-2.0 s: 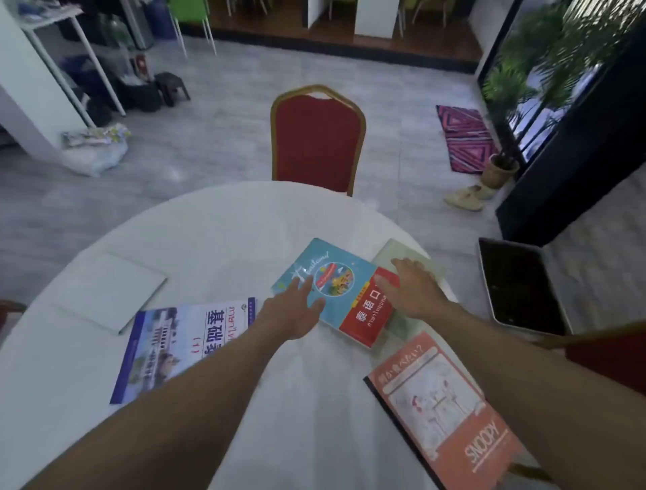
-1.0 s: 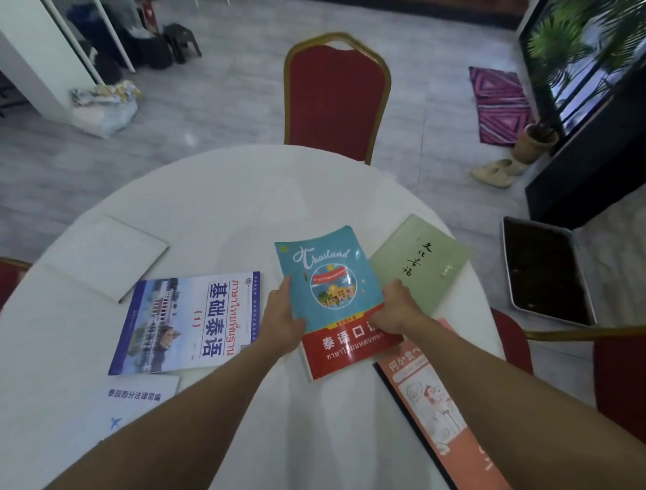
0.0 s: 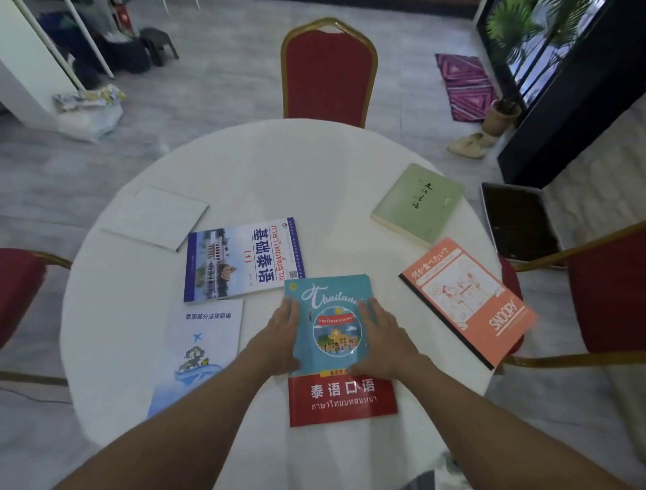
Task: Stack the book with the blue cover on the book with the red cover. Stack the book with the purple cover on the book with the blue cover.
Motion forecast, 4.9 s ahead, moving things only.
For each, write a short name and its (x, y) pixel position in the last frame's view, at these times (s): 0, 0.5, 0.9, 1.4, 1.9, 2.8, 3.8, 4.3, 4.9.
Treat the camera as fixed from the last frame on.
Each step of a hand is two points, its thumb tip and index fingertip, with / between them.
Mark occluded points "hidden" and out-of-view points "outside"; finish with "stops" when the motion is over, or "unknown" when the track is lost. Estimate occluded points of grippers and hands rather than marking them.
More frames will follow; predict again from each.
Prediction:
teal and red Thailand book: (337, 347) (337, 366) (339, 366) (345, 385) (345, 385) (345, 385) (345, 385) (345, 385) hidden
purple and white Thai textbook: (243, 259) (243, 259) (243, 259) (243, 259) (246, 258) (284, 263) (332, 339) (337, 377) (335, 356)
left hand: (303, 363)/(293, 297) (304, 397)/(298, 319) (299, 383)/(295, 315) (248, 288)/(235, 267) (205, 282)/(188, 272) (269, 300)/(253, 311) (298, 362)/(290, 347) (298, 410)/(289, 385) (299, 378)/(290, 364)
right hand: (345, 369)/(361, 301) (345, 381)/(353, 325) (342, 377)/(353, 330) (303, 296)/(320, 271) (279, 284)/(293, 269) (297, 282)/(306, 264) (354, 353)/(354, 329) (366, 392)/(369, 364) (363, 367)/(365, 349)

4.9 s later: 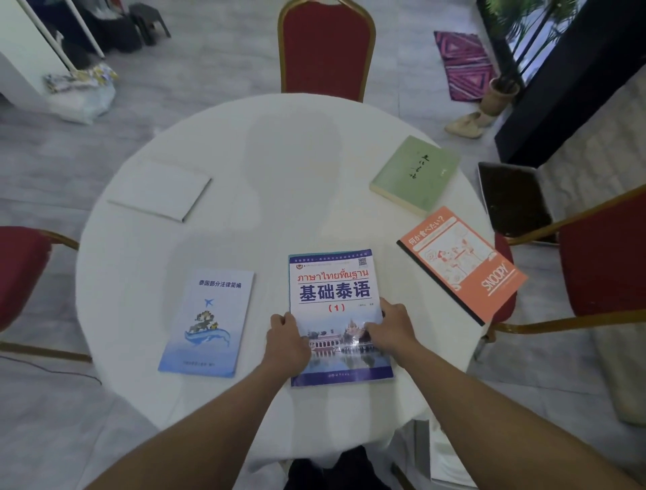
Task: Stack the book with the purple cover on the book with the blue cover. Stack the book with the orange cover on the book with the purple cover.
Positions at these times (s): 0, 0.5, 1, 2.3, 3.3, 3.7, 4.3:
purple and white Thai textbook: (337, 316) (330, 286) stops
orange Snoopy notebook: (462, 264) (462, 264) (462, 264) (462, 264) (458, 278) (379, 272) (333, 286)
left hand: (304, 335)/(295, 323) (298, 302)/(285, 283) (299, 300)/(286, 281) (423, 277)/(406, 268) (428, 278)/(416, 268) (347, 265)/(348, 253) (303, 287)/(292, 273)
right hand: (364, 326)/(366, 310) (357, 283)/(365, 278) (357, 281)/(368, 274) (457, 268)/(464, 259) (467, 288)/(491, 262) (392, 282)/(416, 259) (350, 296)/(364, 274)

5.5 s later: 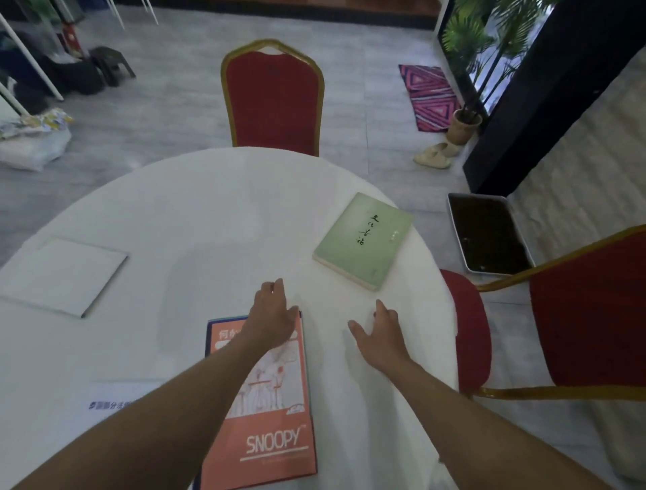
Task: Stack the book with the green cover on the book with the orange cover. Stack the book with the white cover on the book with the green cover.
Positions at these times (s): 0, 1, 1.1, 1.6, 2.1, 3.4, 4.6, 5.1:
thick green book: (363, 239) (362, 265) (363, 278) (363, 327) (364, 328) (361, 337) stops
white book: (67, 275) (67, 275) (67, 275) (67, 275) (67, 275) (67, 275) (67, 275) (99, 293)
light blue booklet with airplane: (116, 406) (116, 406) (116, 406) (116, 406) (116, 406) (116, 406) (49, 414) (58, 414)
left hand: (294, 304)/(282, 282) (332, 299)/(322, 282) (333, 314)/(326, 300) (326, 373)/(321, 355) (333, 373)/(324, 346) (111, 405)/(64, 384) (58, 377)/(9, 365) (42, 382)/(26, 372)
right hand: (351, 319)/(380, 301) (387, 306)/(393, 291) (391, 321)/(396, 302) (396, 382)/(404, 351) (395, 377)/(402, 362) (156, 323)/(182, 292) (82, 297)/(91, 300) (113, 306)/(115, 303)

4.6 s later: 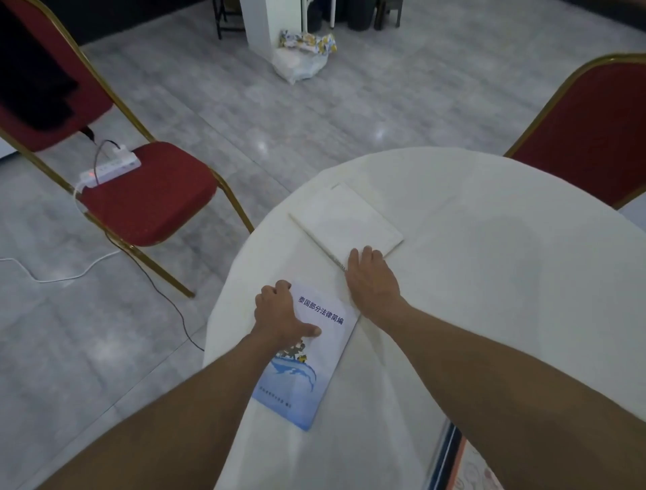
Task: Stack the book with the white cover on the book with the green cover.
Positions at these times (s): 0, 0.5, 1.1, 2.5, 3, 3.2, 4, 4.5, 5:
white book: (345, 224) (361, 258) (473, 282) outside outside outside hidden hidden hidden
light blue booklet with airplane: (302, 356) (314, 367) (384, 378) outside outside outside outside outside outside
left hand: (322, 329)/(287, 285) (315, 328)/(304, 307) (383, 322)/(383, 296) (620, 451)/(605, 417) (611, 448)/(591, 417) (626, 456)/(610, 424) outside outside outside
right hand: (370, 268)/(361, 267) (396, 298)/(391, 292) (563, 338)/(538, 320) outside outside outside outside outside outside

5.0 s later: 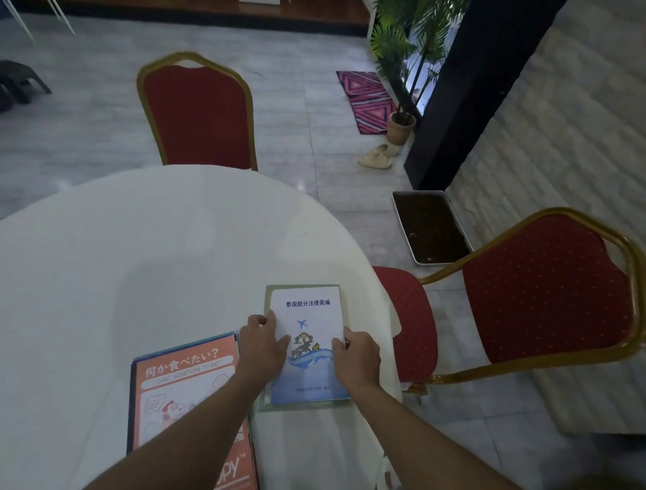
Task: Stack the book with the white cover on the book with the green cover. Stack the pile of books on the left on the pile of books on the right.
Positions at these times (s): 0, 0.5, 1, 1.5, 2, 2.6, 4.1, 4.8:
teal and red Thailand book: hidden hidden hidden hidden hidden (162, 422) (119, 373) (139, 361)
purple and white Thai textbook: hidden hidden hidden (198, 432) (181, 432) (157, 432) (113, 386) (130, 369)
orange Snoopy notebook: (190, 421) (190, 421) (190, 421) (181, 441) (198, 428) (169, 428) (126, 391) (140, 370)
left hand: (286, 332)/(269, 312) (287, 334)/(269, 308) (253, 348)/(241, 321) (159, 395)/(147, 371) (166, 405)/(133, 404) (118, 413)/(105, 410) (73, 421)/(49, 397) (85, 387)/(89, 373)
right hand: (338, 339)/(339, 351) (340, 339)/(337, 346) (314, 333)/(330, 305) (227, 363)/(243, 339) (199, 407)/(231, 374) (182, 403)/(206, 355) (187, 374)/(177, 355) (195, 358)/(185, 339)

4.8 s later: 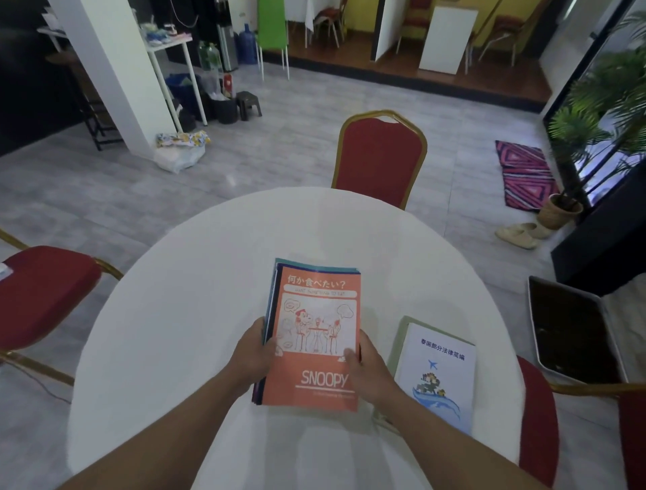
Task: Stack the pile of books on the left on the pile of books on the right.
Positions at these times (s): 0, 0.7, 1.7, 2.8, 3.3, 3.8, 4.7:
teal and red Thailand book: (313, 329) (316, 289) (312, 291) hidden hidden hidden hidden
purple and white Thai textbook: (311, 332) (314, 290) (311, 292) hidden hidden hidden hidden
orange Snoopy notebook: (313, 336) (316, 293) stops
thick green book: (429, 382) (429, 382) (429, 382) (429, 382) (427, 386) (429, 334) (422, 341)
white book: hidden hidden hidden hidden hidden (434, 343) (425, 358)
light blue booklet with airplane: (434, 385) (434, 385) (434, 385) (434, 385) (430, 387) (432, 348) (420, 363)
left hand: (281, 330)/(282, 322) (284, 289)/(286, 287) (288, 289)/(281, 282) (394, 370)/(374, 371) (406, 375)/(399, 375) (400, 346)/(401, 322) (391, 351)/(397, 322)
right hand: (349, 348)/(343, 329) (345, 299)/(340, 293) (335, 295)/(348, 287) (442, 374)/(474, 374) (441, 376)/(449, 391) (445, 353)/(466, 332) (445, 375)/(453, 350)

